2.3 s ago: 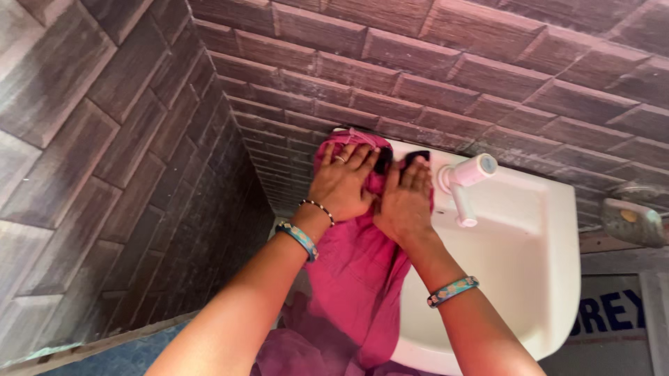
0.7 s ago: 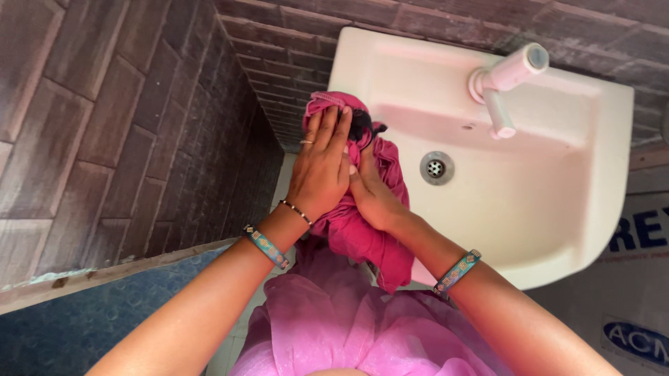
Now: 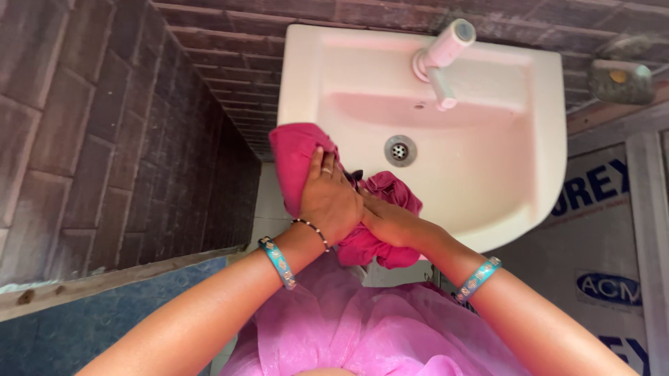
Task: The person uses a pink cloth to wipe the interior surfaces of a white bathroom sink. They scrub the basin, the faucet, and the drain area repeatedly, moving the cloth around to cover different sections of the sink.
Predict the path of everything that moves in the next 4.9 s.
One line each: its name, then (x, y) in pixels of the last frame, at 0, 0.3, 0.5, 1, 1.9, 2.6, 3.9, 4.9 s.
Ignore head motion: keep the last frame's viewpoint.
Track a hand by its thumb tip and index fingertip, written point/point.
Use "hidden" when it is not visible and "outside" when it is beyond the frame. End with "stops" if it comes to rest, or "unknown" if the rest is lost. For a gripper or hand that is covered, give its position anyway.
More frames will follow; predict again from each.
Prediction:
pink cloth: (350, 204) (361, 209) (375, 213) (438, 207) (485, 201) (457, 218) (480, 184) (470, 157)
left hand: (354, 194)/(339, 180) (398, 211)/(377, 203) (430, 220)/(405, 215) (502, 227)/(474, 195) (542, 200)/(504, 128) (497, 241)/(473, 185) (502, 171)/(467, 136) (423, 145)/(421, 97)
right hand: (356, 207)/(353, 189) (403, 224)/(401, 216) (432, 228)/(436, 229) (498, 219)/(496, 204) (515, 132)/(554, 89) (502, 195)/(562, 168) (499, 100)/(535, 61) (486, 60)/(526, 26)

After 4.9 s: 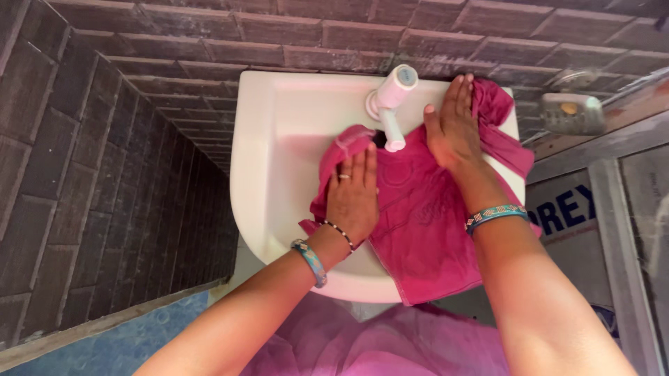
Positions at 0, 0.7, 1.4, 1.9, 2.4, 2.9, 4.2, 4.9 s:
pink cloth: (423, 198) (396, 182) (381, 176) (394, 177) (397, 179) (400, 179) (386, 175) (370, 173)
left hand: (377, 189)/(368, 145) (358, 140)/(356, 85) (359, 131)/(375, 81) (366, 132)/(364, 79) (366, 153)/(359, 106) (372, 173)/(365, 107) (345, 132)/(354, 101) (356, 117)/(387, 85)
right hand: (429, 106)/(463, 73) (437, 125)/(450, 85) (398, 112)/(397, 88) (414, 115)/(419, 92) (438, 140)/(473, 118) (433, 117)/(468, 97) (417, 123)/(439, 96) (391, 137)/(396, 110)

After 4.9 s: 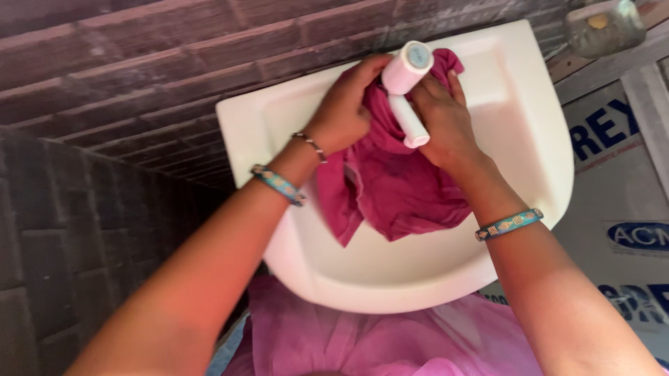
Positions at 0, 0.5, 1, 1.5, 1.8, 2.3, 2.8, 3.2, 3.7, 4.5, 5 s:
pink cloth: (392, 167) (387, 164) (388, 165) (384, 170) (374, 173) (381, 178) (382, 173) (381, 180) (381, 176) (372, 181) (379, 175)
left hand: (360, 107)/(389, 60) (357, 113)/(381, 63) (364, 116)/(380, 64) (364, 115)/(368, 105) (369, 120)/(372, 110) (375, 127)/(380, 118) (379, 124)/(375, 98) (381, 126)/(370, 103) (383, 140)/(372, 107) (381, 151)/(384, 109) (368, 125)/(375, 120)
right hand: (406, 119)/(405, 85) (409, 127)/(404, 88) (411, 121)/(404, 88) (425, 125)/(424, 112) (388, 124)/(387, 106) (396, 142)/(395, 127) (406, 98)/(404, 105) (397, 138)/(407, 141) (407, 160)/(409, 127) (397, 163)/(402, 120) (389, 141)/(399, 111)

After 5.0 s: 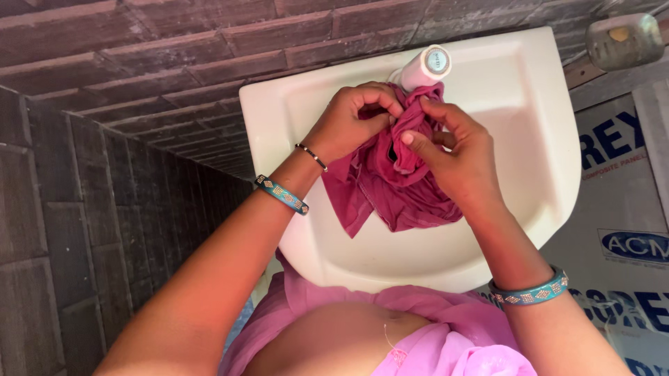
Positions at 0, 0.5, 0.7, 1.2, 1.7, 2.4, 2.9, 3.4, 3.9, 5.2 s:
pink cloth: (395, 172) (390, 173) (394, 172) (394, 175) (400, 176) (399, 175) (396, 176) (402, 173) (410, 171) (404, 157)
left hand: (388, 122)/(395, 117) (392, 140)/(401, 110) (400, 141)/(403, 113) (396, 138)/(398, 113) (402, 143)/(398, 119) (400, 134)/(398, 119) (398, 133)/(397, 118) (398, 120)/(403, 107) (409, 124)/(415, 104) (389, 97)/(397, 43)
right hand: (409, 140)/(421, 110) (407, 155)/(409, 122) (416, 150)/(417, 119) (401, 149)/(410, 125) (427, 154)/(425, 126) (430, 153)/(426, 123) (417, 147)/(433, 129) (457, 132)/(453, 118) (430, 112)/(430, 99) (426, 81)/(432, 24)

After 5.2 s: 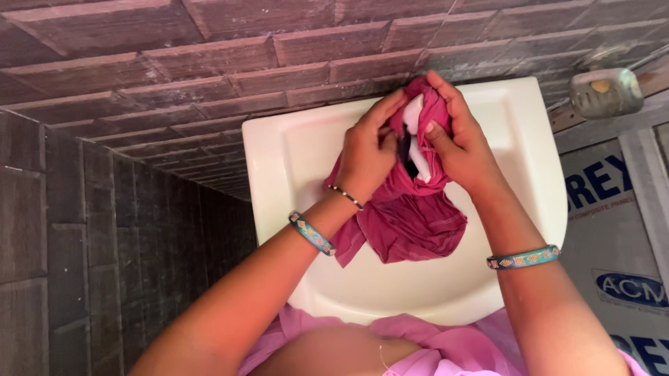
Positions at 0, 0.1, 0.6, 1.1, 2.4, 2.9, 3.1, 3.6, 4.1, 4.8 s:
pink cloth: (402, 193) (404, 194) (406, 197) (409, 194) (403, 201) (409, 204) (401, 202) (408, 204) (403, 204) (405, 210)
left hand: (390, 136)/(399, 90) (393, 138)/(396, 100) (391, 134)/(392, 117) (411, 115)/(418, 95) (398, 139)/(406, 103) (393, 140)/(408, 101) (389, 129)/(415, 102) (376, 147)/(394, 121) (378, 154)/(395, 110) (387, 179)/(397, 160)
right hand: (424, 124)/(430, 76) (427, 126)/(436, 75) (442, 141)/(432, 123) (444, 90)/(437, 91) (426, 143)/(428, 107) (426, 148)/(426, 105) (423, 137)/(417, 105) (433, 162)/(438, 123) (424, 144)/(436, 85) (416, 176)/(430, 155)

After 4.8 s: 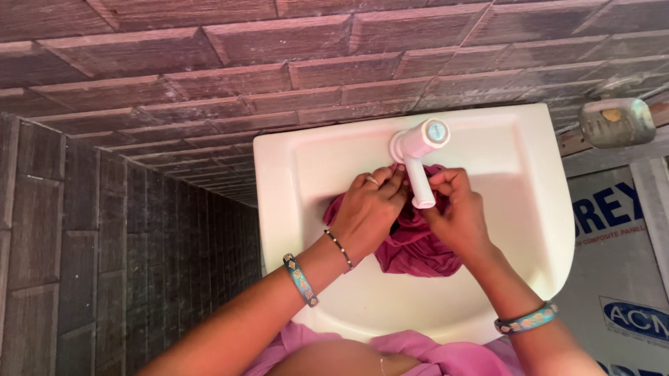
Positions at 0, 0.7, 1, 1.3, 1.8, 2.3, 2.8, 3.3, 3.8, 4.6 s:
pink cloth: (410, 232) (410, 228) (411, 228) (407, 227) (403, 214) (402, 219) stops
left hand: (393, 201)/(403, 182) (384, 167)/(387, 141) (391, 189)/(392, 151) (379, 183)/(393, 153) (357, 149)/(352, 134) (399, 162)/(392, 117) (411, 212)/(382, 144) (401, 183)/(389, 141) (400, 181)/(396, 123) (405, 169)/(414, 122)
right hand: (422, 197)/(437, 177) (434, 194)/(423, 157) (427, 179)/(422, 152) (427, 190)/(416, 159) (466, 160)/(469, 119) (434, 158)/(434, 111) (433, 174)/(433, 144) (441, 153)/(433, 125) (433, 150)/(428, 111) (451, 152)/(446, 118)

